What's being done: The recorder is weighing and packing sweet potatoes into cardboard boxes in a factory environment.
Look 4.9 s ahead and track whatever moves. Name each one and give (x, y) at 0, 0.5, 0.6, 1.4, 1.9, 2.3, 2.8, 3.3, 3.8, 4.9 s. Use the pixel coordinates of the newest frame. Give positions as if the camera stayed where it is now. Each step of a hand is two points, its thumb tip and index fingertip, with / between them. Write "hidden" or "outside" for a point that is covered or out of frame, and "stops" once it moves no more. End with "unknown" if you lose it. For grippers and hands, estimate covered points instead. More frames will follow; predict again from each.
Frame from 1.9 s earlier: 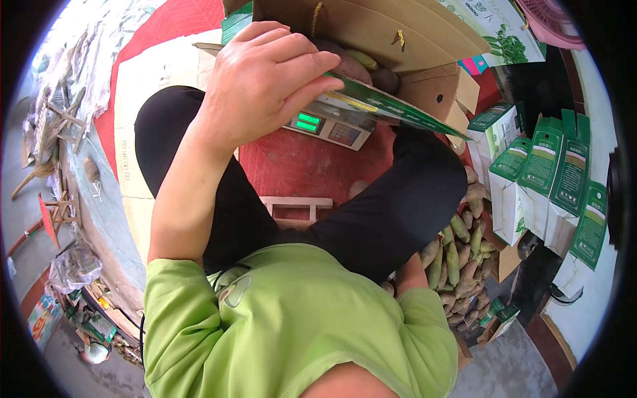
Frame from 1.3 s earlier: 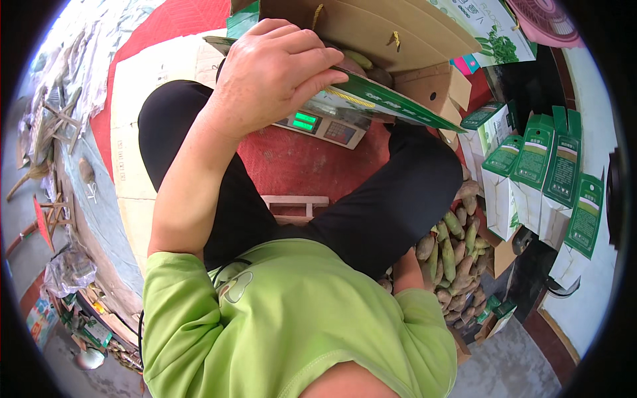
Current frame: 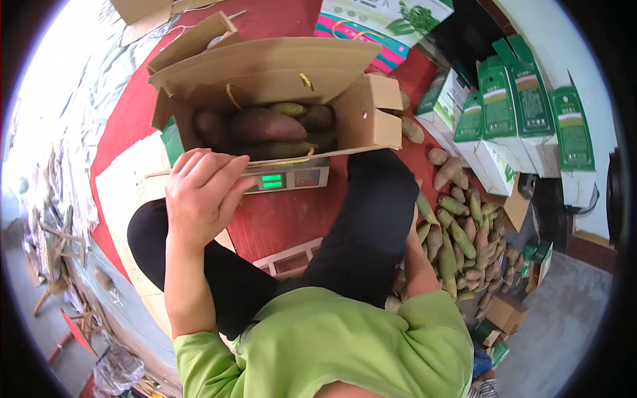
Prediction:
green and white cardboard gift box: (279, 109) (281, 113) (282, 112) (275, 111) (271, 137) (275, 138) (272, 114) (266, 119) (235, 112) (157, 333)
small brown sweet potato: hidden (422, 174) (425, 173) (311, 102) (310, 126) (310, 126) (310, 126) (310, 126) hidden hidden
left hand: (253, 180)/(244, 160) (246, 170)/(242, 150) (247, 169)/(242, 150) (246, 163)/(241, 146) (251, 159)/(246, 145) (250, 156)/(244, 140) (237, 163)/(237, 156) (245, 155)/(247, 151) (189, 152)/(192, 145) (161, 359)/(159, 357)
right hand: (398, 200)/(401, 189) (410, 179)/(423, 164) (413, 176)/(428, 159) (304, 102)/(310, 75) (401, 72)/(401, 60) (403, 73)/(404, 64) (358, 57)/(365, 41) (359, 58)/(359, 52) (318, 12)/(324, 7) (151, 291)/(149, 287)

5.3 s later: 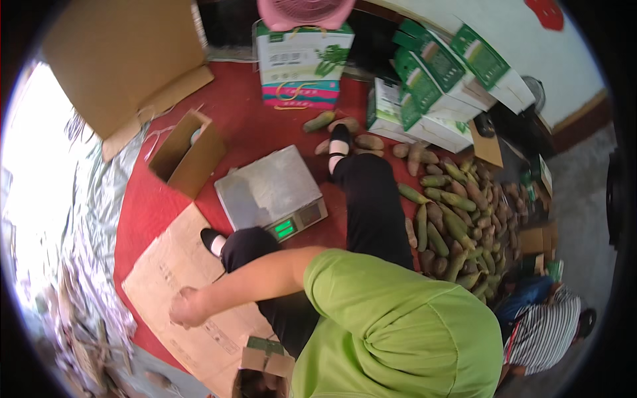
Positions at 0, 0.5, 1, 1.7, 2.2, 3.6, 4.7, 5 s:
green and white cardboard gift box: (264, 370) hidden hidden hidden hidden (245, 391) hidden hidden
green and white cardboard gift box: (490, 68) (490, 68) (490, 68) (488, 65) (498, 52) (267, 156) (284, 158) (278, 161)
left hand: outside (258, 238)/(261, 228) (291, 209)/(290, 207) (289, 207)/(288, 206) (294, 201)/(293, 200) (242, 199)/(245, 192) (240, 198)/(239, 194) (244, 202)/(243, 197)
right hand: (189, 330)/(189, 322) (314, 106)/(312, 107) (430, 50)/(441, 46) (445, 30)/(458, 41) (470, 23)/(472, 25) (343, 121)/(337, 122) (402, 226)/(405, 215) (402, 234)/(411, 227)

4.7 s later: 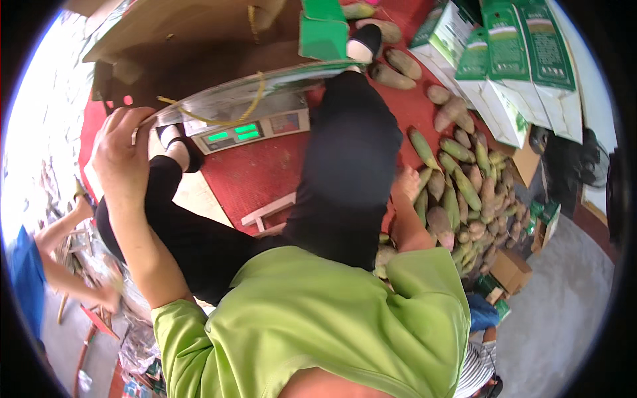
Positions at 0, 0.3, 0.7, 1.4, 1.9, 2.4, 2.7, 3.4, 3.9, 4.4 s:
green and white cardboard gift box: (224, 60) (212, 64) (192, 63) (180, 72) (203, 80) (250, 60) (251, 57) (227, 60) (211, 66) (195, 73)
plump brown sweet potato: hidden hidden hidden (183, 73) hidden hidden hidden (240, 81) stops
dark green sweet potato: (365, 186) (365, 186) (365, 186) (365, 186) (365, 186) (365, 186) (365, 186) (394, 151) outside (220, 61)
left hand: (147, 120)/(148, 113) (151, 126)/(151, 119) (157, 132)/(159, 122) (157, 140)/(162, 132) (154, 141)/(159, 130) (151, 129)/(156, 117) (143, 126)/(143, 118) (155, 145)/(161, 127) (160, 152)/(167, 136) (159, 151)/(169, 136)
right hand: (396, 178)/(405, 168) (391, 185)/(405, 182) (409, 137)/(425, 121) (212, 93)/(199, 51) (186, 87)/(188, 54) (423, 142)/(424, 137) (375, 180)/(376, 186) (376, 158)/(388, 153) outside (248, 77)/(233, 45)

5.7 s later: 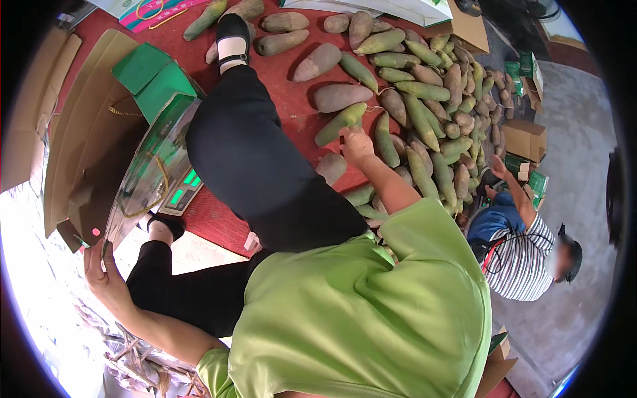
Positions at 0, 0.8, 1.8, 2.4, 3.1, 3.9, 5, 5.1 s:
green and white cardboard gift box: (119, 144) (115, 156) (101, 185) (107, 170) (116, 149) (108, 175) (91, 192) (92, 196)
light green sweet potato: (340, 123) (374, 110) (87, 160) (134, 156) stops
round brown sweet potato: (330, 168) (330, 168) (330, 168) (330, 168) (330, 168) hidden (158, 109) (155, 119)
left hand: (105, 246)/(102, 239) (120, 253)/(113, 243) (119, 247)/(116, 238) (114, 247)/(113, 235) (107, 247)/(103, 239) (125, 258)/(117, 243) (123, 247)/(121, 234) (122, 247)/(121, 234)
right hand: (340, 149)/(343, 136) (331, 119)/(325, 114) (75, 203)/(49, 189) (69, 117)/(63, 103) (325, 145)/(331, 133) (315, 148)/(322, 120) (138, 126)/(102, 129) (135, 127)/(102, 128)

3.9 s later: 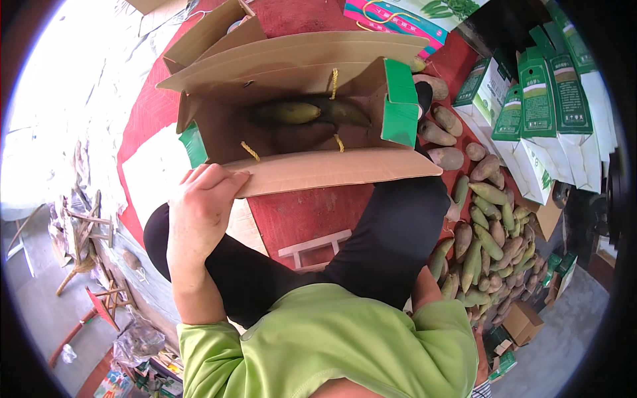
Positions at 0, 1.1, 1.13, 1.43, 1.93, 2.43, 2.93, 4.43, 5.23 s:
green and white cardboard gift box: (299, 117) (297, 106) (293, 108) (301, 105) (314, 112) (303, 111) (303, 100) (290, 111) (310, 120)
round brown sweet potato: hidden (356, 114) (343, 117) (340, 121) (337, 127) stops
large purplish sweet potato: (453, 209) hidden hidden hidden (451, 210) hidden hidden (250, 117) hidden
left hand: (235, 192)/(244, 174) (242, 181)/(253, 171) (242, 180)/(254, 170) (246, 178)/(258, 168) (237, 170)/(243, 159) (248, 170)/(250, 161) (251, 171)/(252, 167) (232, 189)/(245, 173) (236, 172)/(239, 151)
right hand: (399, 229)/(419, 214) (367, 122)/(338, 84) (366, 120)/(339, 84) (475, 90)/(473, 72) (427, 210)/(430, 204) (370, 173)/(369, 158) (407, 162)/(413, 144) (272, 132)/(258, 81) (436, 198)/(436, 191)

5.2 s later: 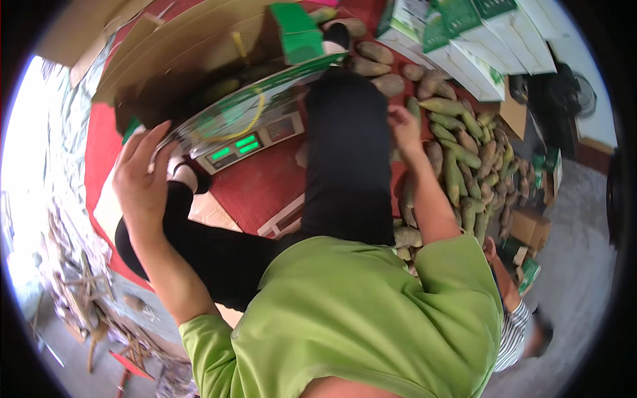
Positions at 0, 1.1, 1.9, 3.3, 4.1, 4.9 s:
green and white cardboard gift box: (219, 78) (222, 86) (223, 65) (212, 72) (239, 95) (225, 69)
long green sweet potato: hidden (413, 156) (418, 158) (244, 65) stops
left hand: (168, 145)/(164, 125) (141, 135)/(138, 121) (181, 156)/(179, 139) (180, 143)/(176, 133) (175, 137)/(162, 122) (131, 144)/(135, 129)
right hand: (383, 118)/(380, 111) (396, 160)/(401, 152) (396, 158)/(396, 151) (281, 24)/(272, 1) (382, 149)/(377, 142) (351, 190)/(351, 186)

